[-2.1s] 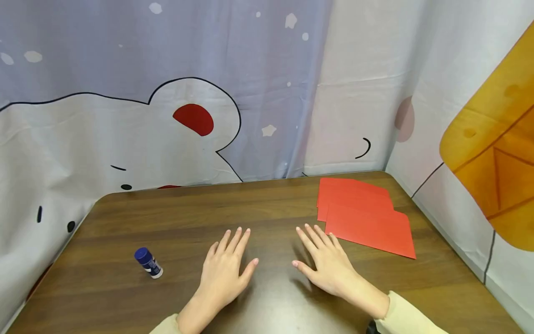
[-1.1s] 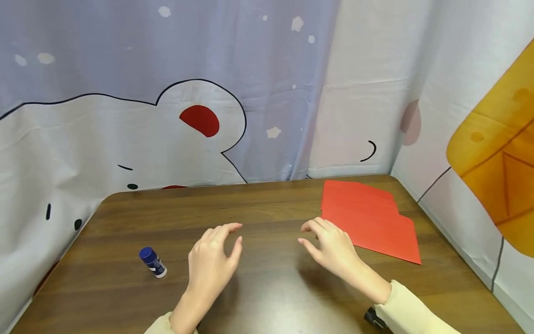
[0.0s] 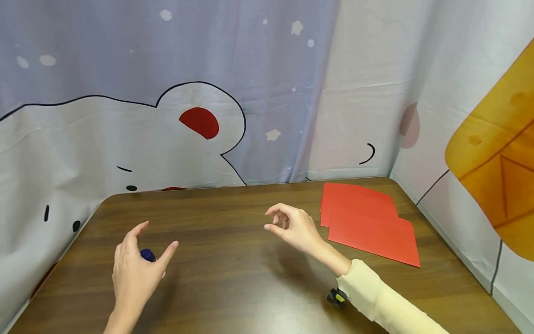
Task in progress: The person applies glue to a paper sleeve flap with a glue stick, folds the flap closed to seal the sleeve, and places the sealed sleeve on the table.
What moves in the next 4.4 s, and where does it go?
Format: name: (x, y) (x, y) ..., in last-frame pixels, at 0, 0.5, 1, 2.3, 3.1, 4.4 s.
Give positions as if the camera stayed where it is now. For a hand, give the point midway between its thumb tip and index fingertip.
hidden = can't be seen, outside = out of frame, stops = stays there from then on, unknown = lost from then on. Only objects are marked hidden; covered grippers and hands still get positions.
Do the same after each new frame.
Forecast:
blue and white glue stick: (156, 269) (156, 269) (155, 268) (217, 238) (239, 236) (247, 248)
blue glue stick cap: (147, 255) (147, 255) (147, 258) (230, 227) (257, 227) (271, 239)
left hand: (164, 232) (154, 244) (155, 262) (226, 236) (248, 232) (254, 250)
right hand: (265, 221) (266, 223) (263, 227) (254, 225) (255, 227) (268, 239)

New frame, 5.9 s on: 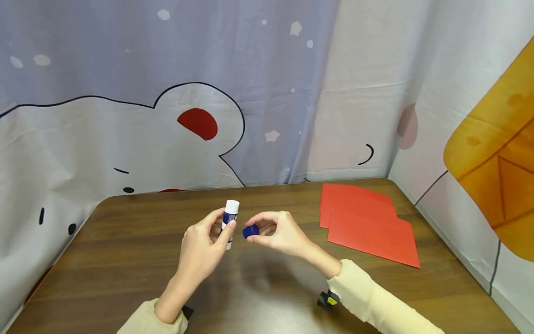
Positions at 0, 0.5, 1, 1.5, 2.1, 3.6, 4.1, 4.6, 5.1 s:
blue and white glue stick: (229, 224) (233, 226) (233, 226) (234, 228) (239, 229) (254, 222) (268, 223) (270, 228) (274, 232)
blue glue stick cap: (250, 232) (247, 251) (238, 274) (221, 281) stops
left hand: (232, 216) (237, 219) (236, 220) (238, 221) (242, 222) (253, 219) (267, 221) (270, 225) (274, 229)
right hand: (247, 232) (244, 252) (236, 276) (224, 280) (224, 278) (265, 230) (279, 232) (281, 239) (287, 242)

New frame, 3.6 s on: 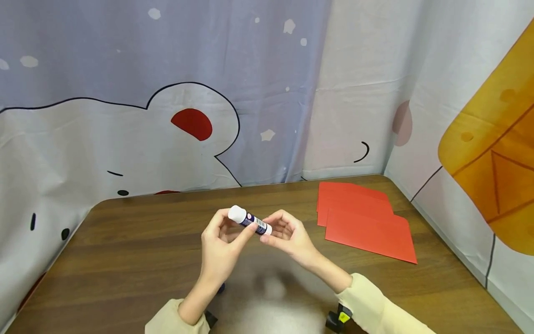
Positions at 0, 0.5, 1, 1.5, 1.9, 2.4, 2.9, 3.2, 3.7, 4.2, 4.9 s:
blue and white glue stick: (250, 222) (265, 223) (268, 228) (272, 232) (270, 230) (275, 232) (271, 230) (271, 228) (273, 228) (275, 228) (281, 227)
left hand: (250, 220) (264, 221) (267, 225) (271, 229) (268, 231) (273, 231) (270, 230) (270, 228) (272, 225) (275, 224) (280, 225)
right hand: (262, 230) (276, 232) (278, 239) (284, 241) (286, 237) (289, 243) (284, 238) (283, 238) (284, 234) (288, 235) (289, 237)

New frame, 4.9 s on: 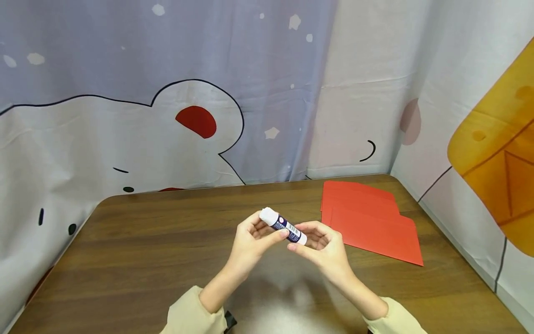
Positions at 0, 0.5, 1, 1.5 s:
blue and white glue stick: (284, 226) (295, 222) (324, 202) (339, 197)
left hand: (282, 225) (294, 219) (317, 219) (337, 213)
right hand: (292, 236) (301, 228) (325, 212) (341, 207)

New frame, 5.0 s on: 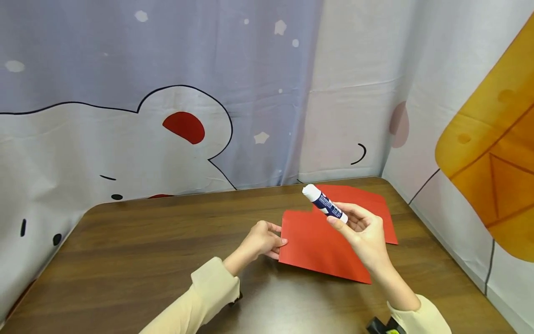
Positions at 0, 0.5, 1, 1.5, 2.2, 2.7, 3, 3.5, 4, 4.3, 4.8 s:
blue and white glue stick: (325, 204) (323, 210) (320, 213) (321, 214) (318, 222) (314, 225) (313, 228) (309, 233) (303, 235) (295, 239) (284, 250)
red paper envelope: (322, 244) (306, 264) (298, 273) (298, 271) stops
left hand: (286, 236) (265, 252) (257, 262) (267, 265) (276, 303) (272, 303) (272, 298) stops
right hand: (329, 212) (326, 218) (325, 219) (325, 221) (322, 227) (319, 229) (318, 231) (314, 232) (304, 231) (293, 236) (281, 246)

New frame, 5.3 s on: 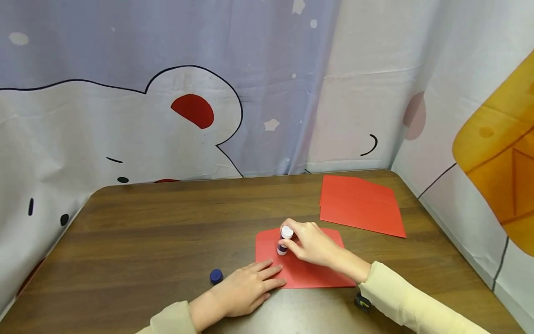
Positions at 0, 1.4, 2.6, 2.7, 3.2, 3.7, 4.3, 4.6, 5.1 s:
blue and white glue stick: (284, 242) (285, 242) (340, 240) (344, 240) (337, 240) (300, 240) (267, 231) (260, 241) (269, 241)
right hand: (280, 238) (282, 236) (337, 236) (340, 236) (332, 237) (296, 235) (261, 228) (256, 236) (263, 237)

